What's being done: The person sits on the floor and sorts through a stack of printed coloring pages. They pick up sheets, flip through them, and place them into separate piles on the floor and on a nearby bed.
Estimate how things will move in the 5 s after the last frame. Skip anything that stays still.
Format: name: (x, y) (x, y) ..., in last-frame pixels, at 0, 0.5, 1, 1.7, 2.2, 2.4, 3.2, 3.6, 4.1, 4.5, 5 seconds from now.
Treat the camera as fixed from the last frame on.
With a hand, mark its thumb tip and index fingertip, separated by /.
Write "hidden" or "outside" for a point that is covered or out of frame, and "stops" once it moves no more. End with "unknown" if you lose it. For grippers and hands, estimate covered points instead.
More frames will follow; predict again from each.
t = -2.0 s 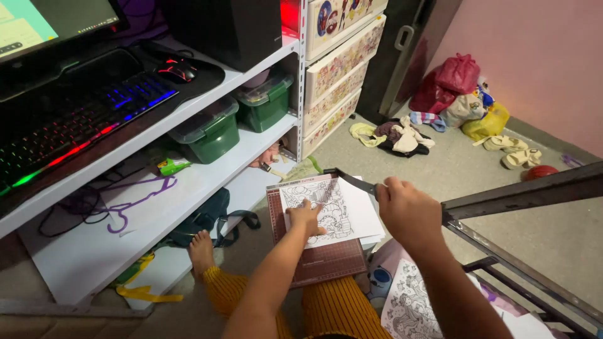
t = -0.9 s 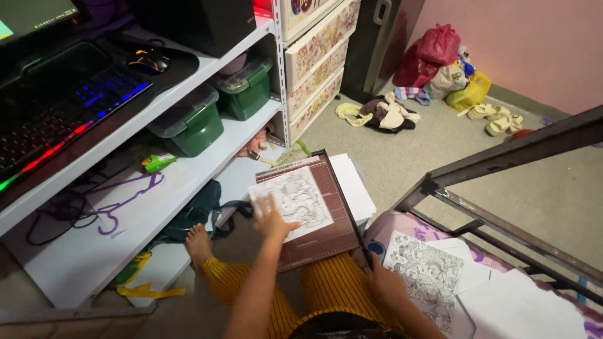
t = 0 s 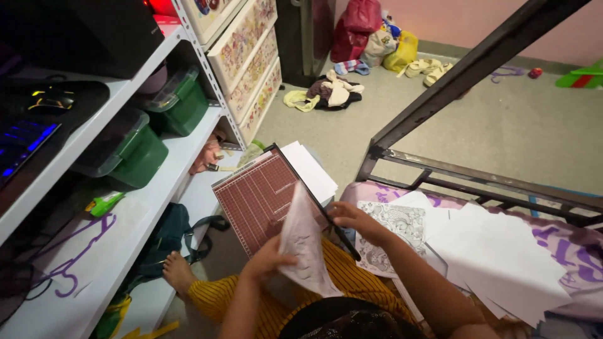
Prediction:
brown guillotine paper cutter: (269, 200) (273, 202) (274, 207) (271, 204) (268, 206) (268, 206) (267, 208) (256, 212) (264, 209) stops
cartoon doodle coloring page: (304, 242) (409, 240) (491, 268) (500, 261) (500, 261) (500, 261) (500, 261) hidden hidden hidden hidden
densely patterned coloring page: (396, 237) (396, 237) (396, 237) (388, 241) (379, 223) (362, 194) (244, 226) (247, 226) (250, 213) (246, 198) (240, 191)
left hand: (301, 262)/(307, 239) (328, 235)/(325, 206) (307, 250)/(295, 224) (303, 254)/(293, 227) (317, 237)/(303, 215) (342, 220)/(321, 188) (253, 251)/(241, 248) (255, 251)/(232, 249) (263, 240)/(223, 235) (274, 220)/(251, 202) (273, 215)/(249, 198)
right hand: (333, 220)/(329, 206) (438, 219)/(437, 220) (507, 244)/(544, 236) (379, 230)/(378, 202) (404, 196)/(401, 187) (374, 166)/(372, 167) (339, 250)/(341, 243) (326, 192)/(328, 174) (318, 202)/(328, 186) (325, 189)/(331, 180) (283, 224)/(281, 205)

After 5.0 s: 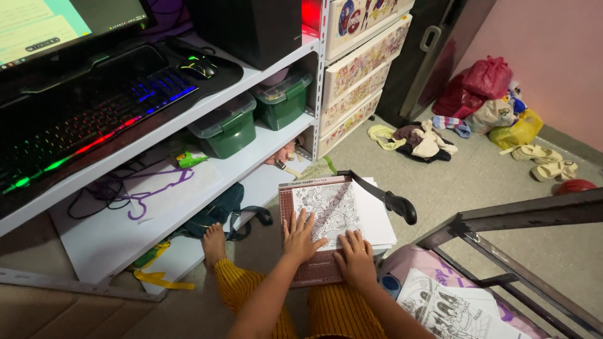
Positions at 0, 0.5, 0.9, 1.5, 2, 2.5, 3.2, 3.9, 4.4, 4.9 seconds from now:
left hand: (328, 239)/(313, 212) (327, 237)/(312, 211) (327, 238)/(311, 210) (327, 238)/(312, 210) (327, 238)/(311, 210) (332, 243)/(315, 212) (334, 246)/(325, 220) (335, 246)/(326, 221) (332, 236)/(328, 226) (321, 230)/(333, 217)
right hand: (334, 252)/(340, 233) (334, 252)/(338, 234) (334, 251)/(339, 234) (334, 251)/(339, 233) (334, 252)/(339, 233) (334, 251)/(339, 233) (335, 251)/(339, 233) (335, 252)/(339, 233) (424, 203)/(408, 198) (386, 239)/(382, 241)

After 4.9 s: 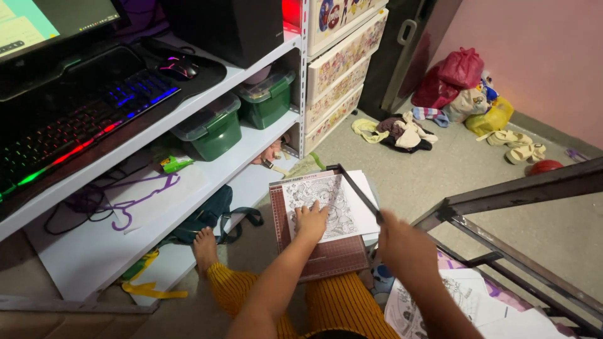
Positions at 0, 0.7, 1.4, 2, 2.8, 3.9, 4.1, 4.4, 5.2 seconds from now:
brown guillotine paper cutter: (318, 226) (323, 222) (325, 214) (324, 226) (321, 229) stops
densely patterned coloring page: (324, 208) (316, 211) (347, 262) outside hidden hidden hidden hidden hidden
coloring page with a group of girls: (419, 303) (419, 303) (419, 303) (419, 303) (426, 300) (426, 293) (427, 294) (435, 291) (305, 232)
left hand: (316, 221)/(327, 208) (317, 231)/(291, 198) (317, 284)/(315, 271) (335, 277)/(334, 263) (329, 283)/(329, 269) (327, 279)/(328, 267) (327, 279)/(328, 267) (335, 277)/(332, 259) (272, 240)/(265, 235)
right hand: (383, 222)/(380, 225) (378, 288)/(385, 265) (378, 254)/(370, 252) outside (429, 293)/(430, 266) (427, 290)/(430, 265) (431, 288)/(432, 267) (464, 268)/(460, 258) (376, 280)/(380, 274)

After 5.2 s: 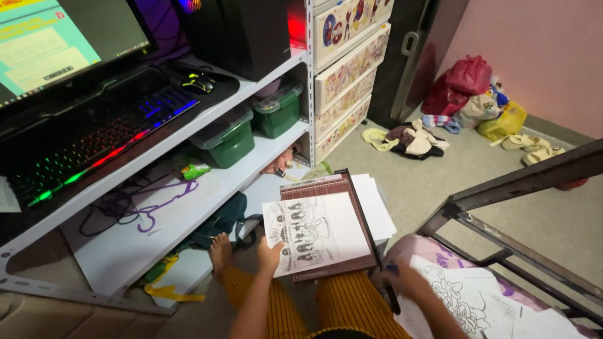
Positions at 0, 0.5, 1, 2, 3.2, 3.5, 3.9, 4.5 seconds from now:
coloring page with a group of girls: (314, 233) (319, 239) (321, 239) (333, 211) stops
left hand: (282, 240)/(276, 236) (299, 277)/(291, 268) (300, 275)/(289, 263) (318, 245)/(302, 222) (323, 241)/(308, 218) (323, 240)/(308, 217) (326, 240)/(308, 216) (337, 236)/(339, 221)
right hand: (382, 276)/(387, 271) (384, 296)/(387, 281) (389, 181)/(403, 164) (344, 263)/(349, 240) (345, 252)/(348, 233) stops

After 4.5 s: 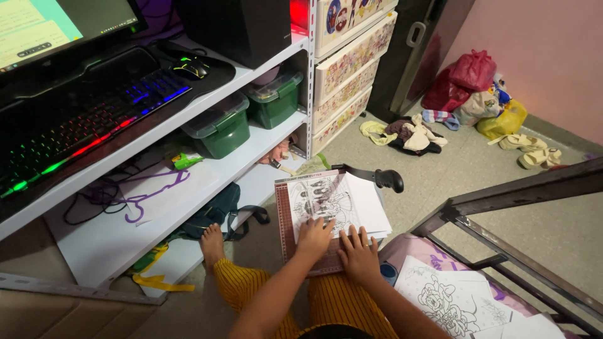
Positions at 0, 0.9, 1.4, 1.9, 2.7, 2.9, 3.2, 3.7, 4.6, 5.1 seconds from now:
brown guillotine paper cutter: (318, 224) (320, 226) (322, 225) (321, 228) (319, 225) (319, 225) (319, 225) (325, 224) (325, 225) (334, 228)
coloring page with a group of girls: (330, 207) (327, 211) (325, 210) (323, 213) (324, 212) (325, 210) (337, 218) outside hidden hidden
coloring page with curly cartoon characters: (445, 301) (445, 301) (445, 301) (445, 301) (445, 301) (445, 301) (445, 301) (445, 301) (446, 317) (451, 305)
left hand: (331, 234)/(333, 219) (322, 235)/(335, 222) (330, 234)/(331, 221) (313, 250)/(290, 222) (314, 246)/(302, 223) (310, 244)/(307, 230) (331, 242)/(326, 229) (337, 272)/(325, 242) (330, 276)/(323, 244) (348, 269)/(342, 243)
right hand: (338, 250)/(341, 229) (384, 251)/(390, 256) (375, 294)/(381, 284) (375, 297)/(380, 283) (350, 279)/(349, 255) (331, 267)/(331, 247) (346, 245)/(346, 236) outside (435, 305)/(444, 272) (458, 271)/(458, 265)

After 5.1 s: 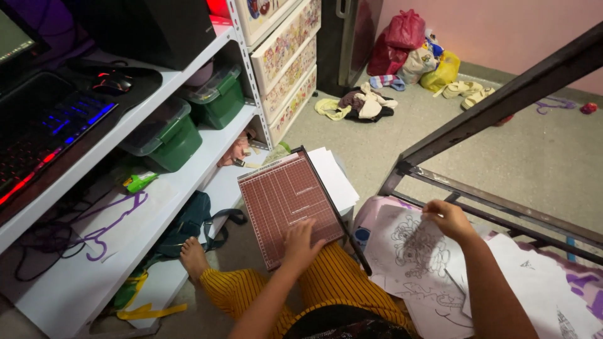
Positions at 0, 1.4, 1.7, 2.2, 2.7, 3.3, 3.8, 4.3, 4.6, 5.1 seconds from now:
coloring page with curly cartoon characters: (415, 247) (400, 228) (398, 225) (382, 237) (322, 237) (314, 234) (239, 214) (233, 192) (298, 216) (304, 248)
Santa coloring page: hidden hidden hidden (425, 224) (404, 235) (420, 217) (338, 226) (336, 227) (323, 239) (342, 221)
left hand: (326, 242)/(315, 220) (374, 220)/(368, 227) (363, 211)/(359, 213) (343, 228)/(340, 228) (276, 231)/(269, 226) (268, 239)/(272, 226) (200, 241)/(198, 226) (211, 233)/(214, 227) (265, 243)/(266, 237) (272, 258)/(256, 241)
right hand: (423, 216)/(422, 211) (430, 210)/(426, 197) (433, 224)/(440, 212) (451, 228)/(453, 224) (440, 242)/(446, 234) (482, 235)/(479, 235) (385, 245)/(385, 241) (386, 241)/(384, 241) (367, 246)/(364, 244) (400, 244)/(404, 219)

